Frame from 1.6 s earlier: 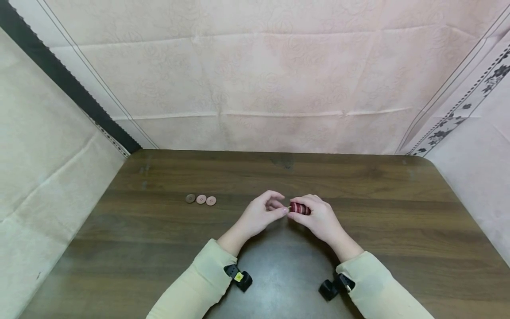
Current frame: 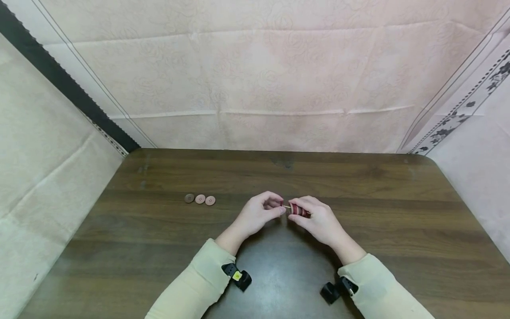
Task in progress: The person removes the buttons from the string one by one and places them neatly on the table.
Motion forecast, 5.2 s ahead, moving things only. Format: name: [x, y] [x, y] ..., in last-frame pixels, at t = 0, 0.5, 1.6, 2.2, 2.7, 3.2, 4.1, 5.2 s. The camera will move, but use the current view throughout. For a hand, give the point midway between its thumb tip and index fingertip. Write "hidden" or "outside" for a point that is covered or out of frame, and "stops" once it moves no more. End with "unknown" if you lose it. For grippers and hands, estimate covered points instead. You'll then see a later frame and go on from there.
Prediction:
yellow string with stack of buttons: [300, 210] [302, 210] [308, 208] [310, 206] [312, 206] [311, 207] stops
dark red button: [282, 206] [269, 200] [250, 196] [242, 194] [236, 192] [228, 194] [223, 201] [222, 200]
pale pink button: [292, 208] [294, 208] [300, 205] [303, 204] [305, 203] [304, 204] stops
left hand: [282, 206] [270, 202] [251, 197] [242, 194] [236, 193] [229, 196] [225, 201] [224, 201]
right hand: [288, 210] [290, 209] [296, 206] [298, 205] [300, 205] [299, 205] [297, 208] [296, 209]

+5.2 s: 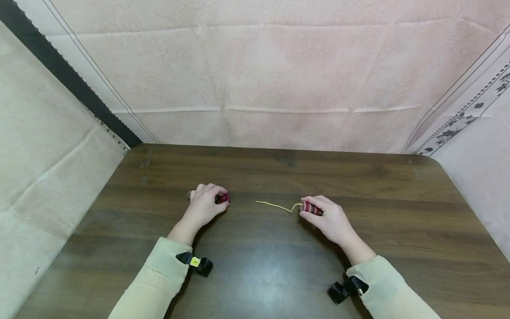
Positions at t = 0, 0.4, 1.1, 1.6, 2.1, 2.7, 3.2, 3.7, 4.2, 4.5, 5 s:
yellow string with stack of buttons: [312, 208] [312, 209] [310, 208] [307, 207] [300, 210] [300, 210] [302, 208] stops
pale pink button: [304, 206] [304, 206] [303, 206] [300, 205] [292, 208] [291, 207] [283, 203] [259, 196] [241, 193] [229, 194] [213, 196]
left hand: [226, 199] [225, 198] [250, 196] [272, 198] [287, 208] [289, 207] [281, 204] [258, 196] [239, 193] [229, 194] [213, 195]
right hand: [299, 207] [299, 207] [298, 207] [294, 206] [288, 209] [288, 210] [290, 208] stops

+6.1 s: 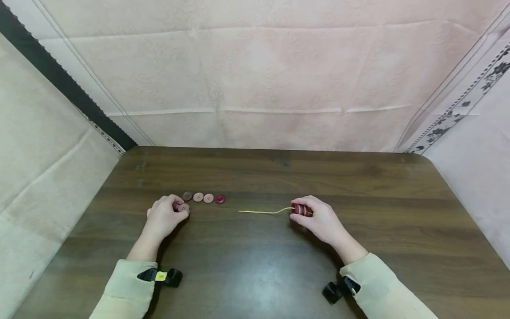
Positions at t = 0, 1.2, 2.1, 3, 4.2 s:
dark red button: [294, 208] [291, 207] [285, 208] [283, 209] [234, 199]
left hand: [183, 207] [210, 194] [267, 207] [280, 208] [235, 202]

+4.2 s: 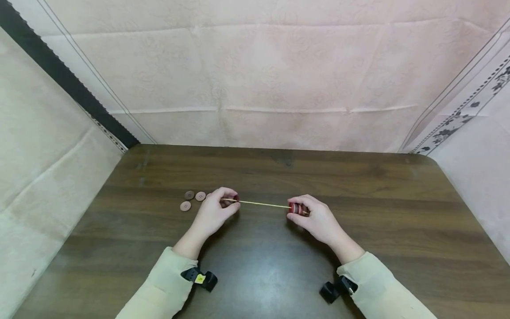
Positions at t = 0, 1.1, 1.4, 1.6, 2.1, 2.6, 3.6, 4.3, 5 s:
dark red button: [236, 199] [208, 203] [201, 204] [201, 205] stops
left hand: [237, 201] [209, 203] [203, 205] [200, 205] [198, 206] [198, 206] [235, 201] [268, 209] [283, 214]

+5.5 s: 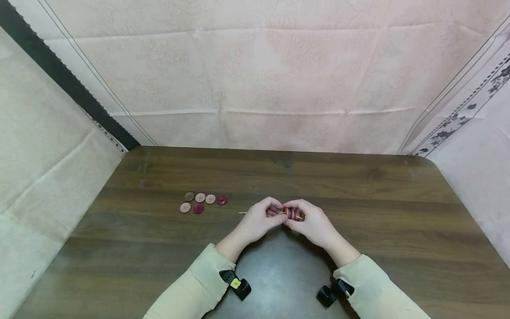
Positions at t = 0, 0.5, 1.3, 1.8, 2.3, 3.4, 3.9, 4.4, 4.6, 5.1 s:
bright red button: [284, 212] [278, 210] [249, 202] [241, 199] [232, 197] [218, 196] [211, 196] [208, 200] [208, 202] [207, 208]
left hand: [283, 213] [278, 210] [249, 203] [240, 201] [231, 198] [217, 195] [210, 197] [209, 202] [207, 204] [207, 209]

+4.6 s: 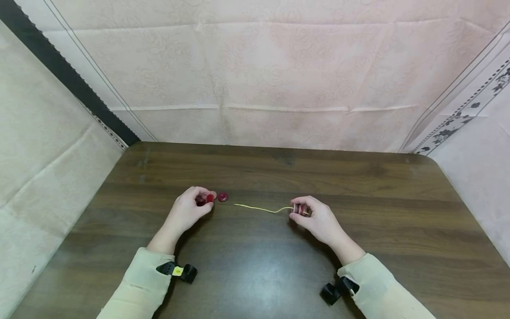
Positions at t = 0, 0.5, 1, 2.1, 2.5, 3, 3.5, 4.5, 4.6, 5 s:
left hand: [208, 201] [208, 206] [209, 206] [216, 199] [226, 197] [241, 197] [263, 201] [282, 206] stops

